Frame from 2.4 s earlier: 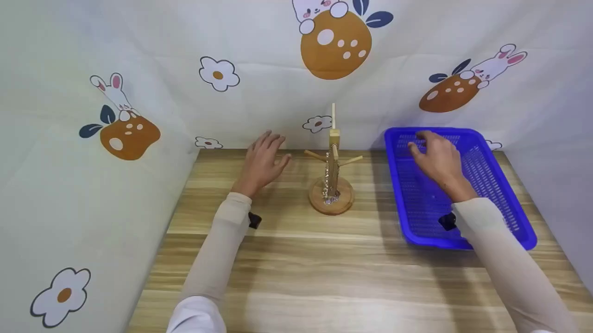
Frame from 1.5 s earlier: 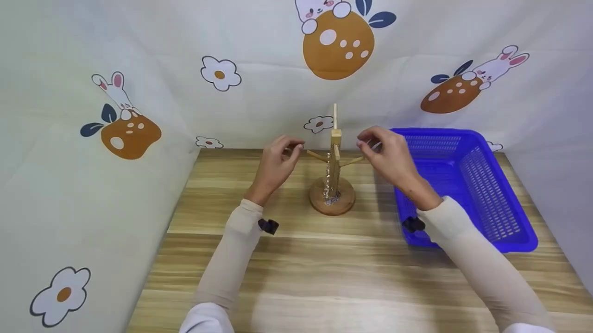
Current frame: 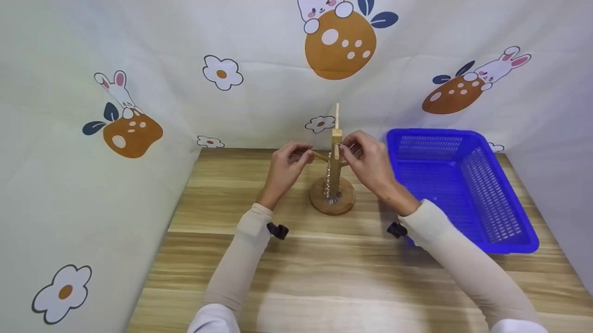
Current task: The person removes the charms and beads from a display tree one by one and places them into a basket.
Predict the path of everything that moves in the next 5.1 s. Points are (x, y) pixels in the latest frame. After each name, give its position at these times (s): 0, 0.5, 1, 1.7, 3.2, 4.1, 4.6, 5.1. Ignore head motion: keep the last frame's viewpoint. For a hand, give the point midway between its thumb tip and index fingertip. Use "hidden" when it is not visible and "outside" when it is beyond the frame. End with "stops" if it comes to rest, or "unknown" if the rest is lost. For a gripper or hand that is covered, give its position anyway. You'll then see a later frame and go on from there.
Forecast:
thin silver chain necklace with pendant: (336, 180) (336, 178) (334, 177) (334, 177) (344, 178) (359, 171) (370, 164) (380, 158)
right hand: (339, 149) (337, 146) (334, 144) (333, 150) (346, 149) (364, 137) (376, 129) (390, 121)

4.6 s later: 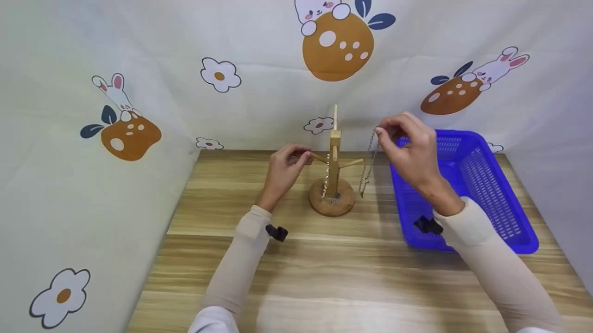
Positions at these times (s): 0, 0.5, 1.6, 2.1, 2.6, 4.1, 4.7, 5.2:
thin silver chain necklace with pendant: (369, 166) (378, 159) (399, 145) (410, 139) (419, 136) (426, 144) (419, 150) (413, 160)
right hand: (374, 130) (388, 123) (415, 105) (427, 98) (441, 94) (444, 108) (433, 119) (428, 126)

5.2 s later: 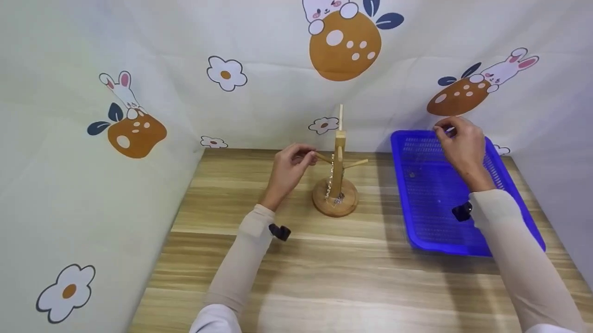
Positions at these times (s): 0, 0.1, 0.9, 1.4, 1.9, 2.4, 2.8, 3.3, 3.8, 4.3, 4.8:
thin silver chain necklace with pendant: (419, 161) (419, 163) (413, 170) (411, 173) stops
right hand: (434, 128) (432, 129) (421, 152) (417, 162) (414, 169) (414, 167) (402, 159) (376, 166) (356, 177) (351, 177) (342, 180)

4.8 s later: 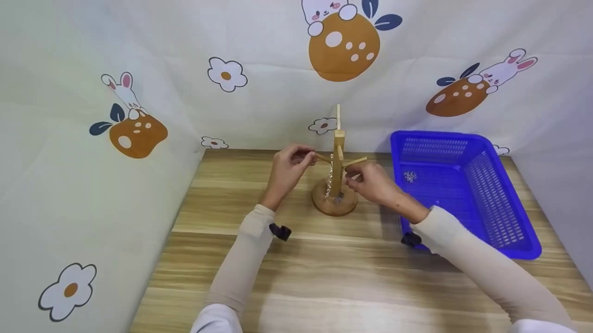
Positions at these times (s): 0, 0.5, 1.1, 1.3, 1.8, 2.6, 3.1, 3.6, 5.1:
thin silver chain bracelet with bar charm: (340, 186) (341, 187) (339, 186) (339, 184) (343, 179) (348, 172) (357, 166) (366, 162) (402, 140)
right hand: (341, 180) (337, 180) (339, 177) (340, 175) (347, 165) (352, 156) (361, 148) (371, 139) (413, 113)

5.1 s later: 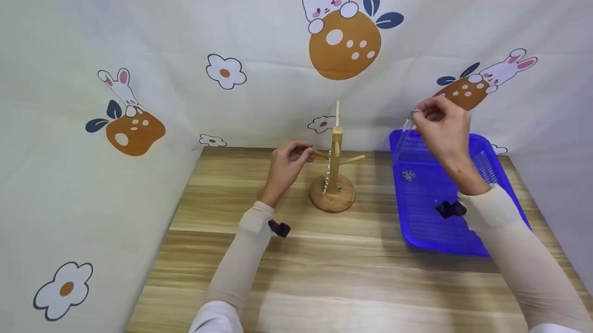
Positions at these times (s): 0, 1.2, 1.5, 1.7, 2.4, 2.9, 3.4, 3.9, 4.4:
thin silver chain bracelet with bar charm: (402, 140) (436, 138) (443, 138) (447, 139) (451, 143) (445, 153) (439, 159) (431, 168) (426, 173)
right hand: (413, 112) (453, 107) (459, 109) (463, 110) (466, 119) (464, 130) (454, 140) (444, 152) (437, 161)

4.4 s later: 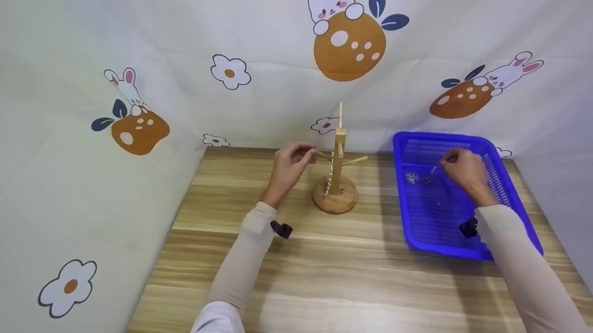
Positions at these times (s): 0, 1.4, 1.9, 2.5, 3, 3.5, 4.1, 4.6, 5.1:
left hand: (311, 153) (311, 152) (311, 152) (311, 152) (312, 150) (316, 144) (329, 139) (337, 137) (329, 133)
right hand: (441, 164) (417, 156) (372, 151) (360, 162) (361, 166) (357, 176) (342, 187) (336, 187) (343, 169)

